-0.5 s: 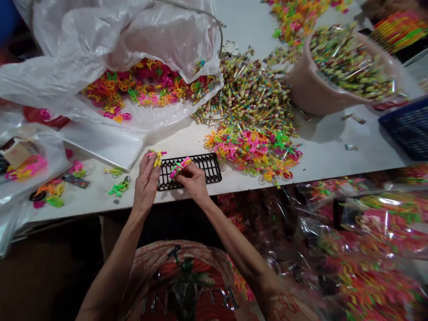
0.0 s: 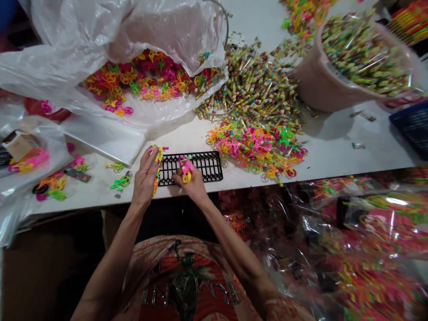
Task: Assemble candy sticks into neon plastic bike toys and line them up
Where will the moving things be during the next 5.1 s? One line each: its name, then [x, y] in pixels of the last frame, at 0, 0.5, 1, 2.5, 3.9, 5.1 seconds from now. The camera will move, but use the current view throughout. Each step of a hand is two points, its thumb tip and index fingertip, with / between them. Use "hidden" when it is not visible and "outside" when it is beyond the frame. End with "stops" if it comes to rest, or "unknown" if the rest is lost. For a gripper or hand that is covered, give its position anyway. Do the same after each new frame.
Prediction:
pink and green candy bike toy: [186, 169] [164, 178] [161, 189] hidden hidden hidden
pink and green candy bike toy: hidden hidden [235, 154] [169, 155] hidden hidden
pink candy bike toy: hidden hidden hidden hidden [185, 161] [166, 181]
left hand: [157, 160]/[159, 148] [156, 159]/[158, 147] [157, 170]/[152, 152] [167, 163]/[164, 142] [177, 165]/[173, 149] [170, 169]/[173, 148]
right hand: [171, 175]/[176, 173] [167, 181]/[163, 182] [231, 161]/[225, 155] [169, 160]/[165, 159] [180, 174]/[185, 170] [183, 178]/[174, 156]

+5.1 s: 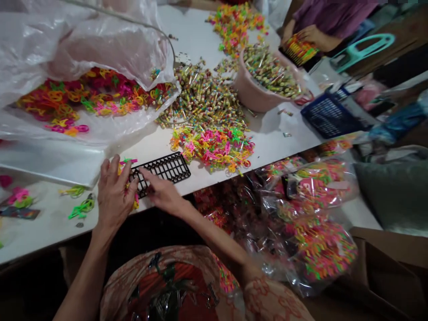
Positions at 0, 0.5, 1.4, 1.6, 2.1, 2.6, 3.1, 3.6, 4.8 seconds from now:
black plastic slotted rack: [156, 174] [158, 174] [158, 166] [157, 165] [156, 166] [155, 167] [155, 164] [155, 163] [154, 166]
yellow and pink candy bike toy: hidden [194, 145] [140, 164] [138, 164] [130, 159] [130, 153] [130, 153] [130, 153] hidden
yellow and pink candy bike toy: hidden hidden [186, 155] [186, 155] [186, 155] [185, 152] [155, 166] [145, 179] [137, 187]
left hand: [136, 179]/[135, 159] [134, 174]/[133, 157] [128, 172]/[127, 153] [128, 172]/[124, 150] [132, 172]/[135, 154] [133, 169]/[136, 154] [132, 167]/[134, 152] [133, 167]/[135, 152] [137, 170]/[137, 152]
right hand: [153, 186]/[141, 167] [195, 148]/[192, 148] [135, 168]/[138, 169] [135, 167]/[135, 169] [140, 168]/[136, 166] [193, 154]/[188, 157] [150, 179]/[157, 175] [144, 182]/[144, 184] [167, 164]/[169, 162]

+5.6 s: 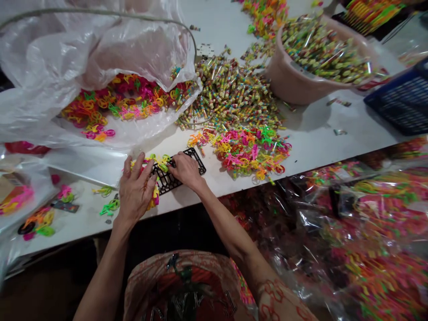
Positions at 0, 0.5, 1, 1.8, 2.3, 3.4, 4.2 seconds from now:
yellow candy bike toy: [162, 162] [178, 160] [169, 163] [155, 166] [158, 160] hidden hidden
orange candy bike toy: [197, 140] [197, 140] [197, 140] [197, 140] [197, 140] [167, 171] [159, 190]
left hand: [154, 176]/[155, 160] [153, 175]/[155, 157] [149, 170]/[152, 155] [152, 165]/[158, 150] [155, 159]/[158, 146] [154, 176]/[159, 157] [160, 177]/[163, 161]

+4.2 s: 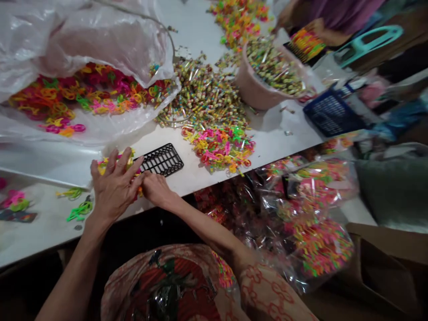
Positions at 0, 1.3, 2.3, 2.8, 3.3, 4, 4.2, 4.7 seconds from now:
black plastic slotted rack: [148, 167] [160, 169] [157, 173] [155, 173] [154, 175] [151, 168] [151, 167] [155, 175]
pink and yellow candy bike toy: hidden [152, 155] [139, 159] [140, 160] [139, 161] [136, 154] [136, 154] hidden
green and red candy bike toy: hidden [184, 153] [183, 155] [168, 163] [166, 178] [156, 178] [153, 181] [147, 188]
left hand: [141, 172]/[143, 156] [144, 169]/[149, 150] [148, 174]/[154, 160] [152, 178]/[155, 158] [133, 171]/[140, 152] [149, 178]/[152, 158] [152, 180]/[158, 165] [146, 176]/[156, 161]
right hand: [144, 183]/[139, 183] [145, 163]/[149, 165] [186, 160]/[183, 162] [160, 173]/[164, 173] [150, 184]/[153, 184] [150, 184]/[151, 187] [148, 188]/[143, 186] [217, 141]/[210, 144]

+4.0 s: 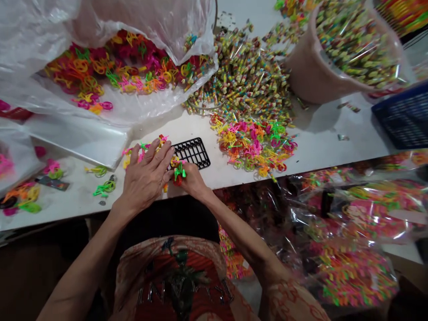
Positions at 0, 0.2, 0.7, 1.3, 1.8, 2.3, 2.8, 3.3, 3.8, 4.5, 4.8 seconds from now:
black plastic slotted rack: [175, 159] [175, 158] [179, 167] [173, 163] [181, 156] [174, 165] [176, 164] [174, 163] [176, 158] [174, 165] [176, 165]
green and red candy bike toy: [179, 170] [176, 173] [168, 179] stops
pink candy bike toy: hidden hidden [253, 130] [191, 138] [173, 141] hidden hidden hidden hidden hidden hidden
yellow candy bike toy: hidden hidden hidden hidden hidden hidden [215, 141] [197, 154] [174, 168] hidden hidden
left hand: [172, 169]/[178, 148] [174, 172]/[183, 156] [170, 167]/[182, 152] [170, 160]/[179, 140] [170, 160]/[176, 132] [171, 162]/[183, 139] [170, 164]/[175, 144] [171, 163]/[176, 142] [171, 163]/[176, 143] [161, 155]/[167, 134] [165, 151]/[169, 131]
right hand: [170, 174]/[170, 177] [167, 177]/[163, 174] [253, 138]/[242, 139] [191, 153]/[193, 150] [167, 150]/[171, 151] [192, 142]/[188, 141] [223, 147]/[218, 148] [183, 162]/[186, 164] [173, 171]/[172, 174] [182, 144]/[173, 146] [196, 141]/[191, 144]

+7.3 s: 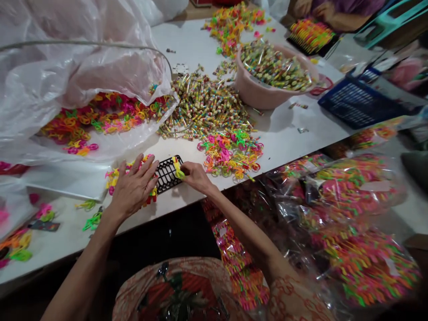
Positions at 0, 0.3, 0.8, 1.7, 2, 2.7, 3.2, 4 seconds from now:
black plastic slotted rack: [154, 178] [154, 178] [153, 177] [155, 174] [155, 178] [162, 191] [160, 188] [159, 185]
yellow candy bike toy: [178, 169] [171, 168] [171, 174] [157, 183] [157, 191] hidden hidden hidden
orange candy bike toy: hidden hidden hidden hidden hidden [192, 161] [185, 169] [159, 172]
left hand: [155, 178]/[161, 162] [155, 178]/[160, 162] [159, 172]/[167, 161] [157, 186]/[164, 164] [153, 191]/[163, 172] [158, 199]/[169, 185] [160, 190]/[164, 173] [159, 188]/[166, 166]
right hand: [180, 175]/[178, 175] [171, 178]/[170, 177] [163, 188]/[166, 183] [157, 185]/[156, 186] [178, 183]/[176, 179] [198, 169]/[197, 169] [189, 179]/[190, 176] [160, 176]/[156, 174]

